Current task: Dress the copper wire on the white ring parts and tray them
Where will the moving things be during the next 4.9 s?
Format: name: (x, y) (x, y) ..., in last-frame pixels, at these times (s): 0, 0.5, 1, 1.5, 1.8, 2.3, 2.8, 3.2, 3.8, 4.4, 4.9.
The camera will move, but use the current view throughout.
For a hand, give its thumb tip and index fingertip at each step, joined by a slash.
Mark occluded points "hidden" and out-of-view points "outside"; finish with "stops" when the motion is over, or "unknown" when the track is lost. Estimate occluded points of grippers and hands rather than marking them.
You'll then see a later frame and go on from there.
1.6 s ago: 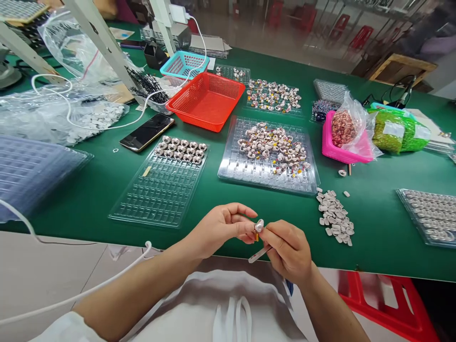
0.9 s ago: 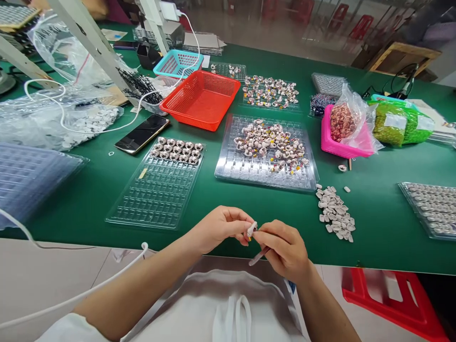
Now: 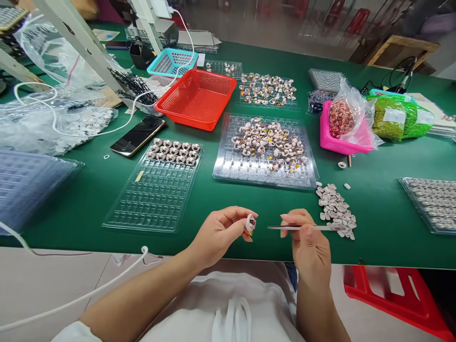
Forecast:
metal tweezers: (306, 228) (294, 244) (292, 243) (290, 242) (290, 240) (291, 244) (291, 241) (290, 240) (289, 239) (289, 243) (287, 234)
left hand: (255, 223)/(257, 220) (256, 222)/(254, 217) (252, 219)/(251, 215) (251, 220)/(251, 216) (250, 224)/(252, 218) (249, 222)/(251, 216) (248, 222)/(251, 217) (248, 222)/(251, 217) (247, 222)/(251, 218) stops
right hand: (305, 226)/(283, 221) (288, 245)/(286, 236) (284, 243)/(283, 235) (283, 242)/(281, 235) (283, 240)/(282, 233) (281, 244)/(281, 236) (284, 239)/(282, 233) (283, 240)/(282, 233) (282, 238)/(281, 232) (279, 242)/(278, 234) (280, 233)/(277, 228)

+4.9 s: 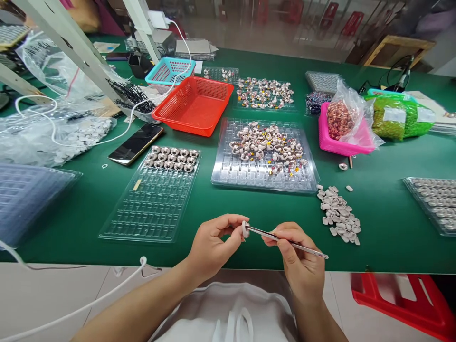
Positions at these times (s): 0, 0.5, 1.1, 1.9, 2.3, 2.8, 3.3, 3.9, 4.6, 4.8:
metal tweezers: (287, 242) (289, 239) (282, 234) (284, 239) (282, 235) (308, 233) (272, 234) stops
white ring part with copper wire: (245, 230) (246, 230) (247, 232) (247, 234) (249, 235) (249, 235) (253, 237) (257, 240) stops
left hand: (243, 228)/(250, 226) (241, 227)/(250, 224) (246, 229)/(252, 227) (246, 231)/(252, 233) (245, 232)/(253, 234) (252, 233)/(255, 234) (255, 234)/(261, 229) (258, 237)/(265, 230) (252, 243)/(264, 239) (252, 241)/(265, 232)
right hand: (280, 241)/(277, 236) (280, 238)/(274, 235) (281, 231)/(274, 231) (283, 240)/(280, 237) (285, 231)/(279, 232) (296, 229)/(280, 230) (254, 235)/(259, 238) (254, 235)/(263, 237) (253, 241)/(263, 241) (255, 240)/(263, 240)

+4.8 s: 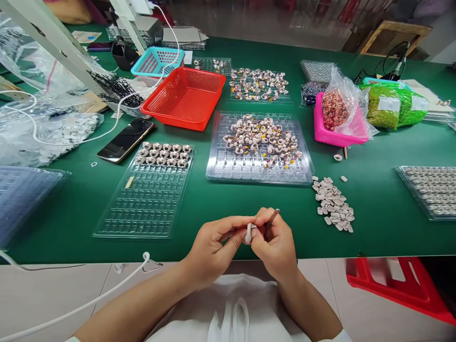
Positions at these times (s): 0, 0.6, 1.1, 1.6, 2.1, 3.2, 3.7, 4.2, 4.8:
metal tweezers: (269, 223) (270, 223) (271, 222) (275, 230) (277, 236) (306, 217) (279, 154) (282, 177) (274, 218)
white ring part with copper wire: (249, 233) (249, 233) (250, 236) (253, 233) (255, 224) (349, 167) stops
white ring part with copper wire: hidden hidden hidden hidden hidden hidden hidden (268, 193) (255, 218)
right hand: (250, 232)/(258, 232) (252, 231)/(258, 231) (252, 233)/(259, 233) (255, 231)/(251, 222) (259, 233)/(259, 230) (298, 210)/(288, 204) (282, 163)/(277, 157) (273, 189)/(270, 191) (261, 218)/(262, 214)

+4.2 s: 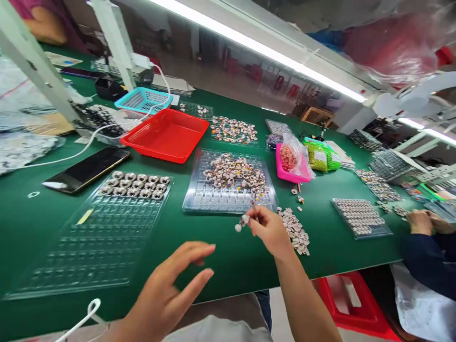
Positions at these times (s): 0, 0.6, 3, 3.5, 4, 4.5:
metal tweezers: (254, 208) (247, 246) (325, 208) (301, 193) (304, 201) (309, 216)
white ring part with copper wire: (243, 222) (231, 247) (258, 241) (258, 239) (258, 240) (255, 229)
left hand: (207, 266)/(211, 247) (222, 258)/(226, 248) (256, 238)/(264, 237) (258, 236)/(259, 237) (253, 243)/(258, 234) (251, 234)/(255, 228)
right hand: (247, 218)/(244, 220) (236, 247)/(237, 244) (317, 209)/(311, 207) (299, 195)/(301, 191) unknown

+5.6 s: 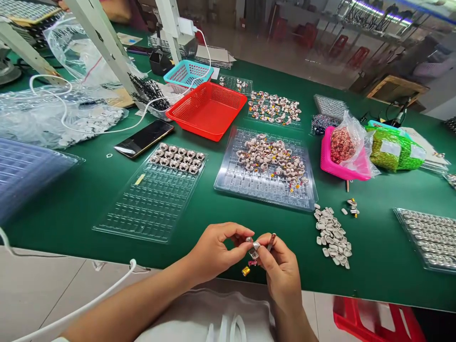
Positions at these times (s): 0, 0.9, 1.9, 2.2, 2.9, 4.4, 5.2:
metal tweezers: (270, 244) (270, 259) (272, 261) (272, 264) (272, 267) (255, 300) (276, 263)
white ring part with copper wire: (254, 250) (254, 242) (253, 247) (254, 250) (253, 250) (245, 277) (252, 256)
left hand: (250, 244)/(253, 240) (250, 242)/(258, 234) (255, 252)/(257, 249) (256, 257)/(255, 251) (253, 255)/(256, 250) (252, 279)/(255, 276) (250, 252)/(265, 252)
right hand: (260, 247)/(255, 248) (259, 249)/(255, 244) (257, 253)/(253, 250) (257, 257)/(252, 251) (259, 259)/(252, 252) (259, 281)/(241, 276) (263, 256)/(259, 262)

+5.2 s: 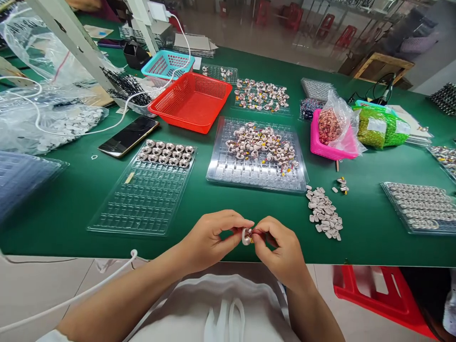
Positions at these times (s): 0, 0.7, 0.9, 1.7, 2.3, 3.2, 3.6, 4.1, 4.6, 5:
metal tweezers: (269, 239) (268, 240) (268, 242) (268, 238) (267, 238) (266, 236) (266, 236) (265, 223) (262, 217) (259, 218)
white ring part with copper wire: (247, 236) (245, 228) (245, 229) (245, 226) (245, 225) (248, 227) (247, 230) (253, 223) stops
left hand: (244, 232)/(258, 230) (256, 229)/(251, 227) (256, 229)/(252, 228) (253, 230)/(250, 227) (253, 229)/(252, 226) (256, 232)/(252, 228) (255, 235)/(249, 226) (255, 228)/(257, 222) (248, 225)/(251, 226) (246, 227)/(250, 228)
right hand: (257, 235)/(254, 240) (253, 234)/(251, 233) (252, 236)/(249, 230) (253, 232)/(247, 229) (255, 232)/(246, 228) (255, 235)/(248, 233) (254, 235)/(247, 235) (254, 224)/(254, 229) (250, 221)/(252, 224) (251, 225)/(249, 228)

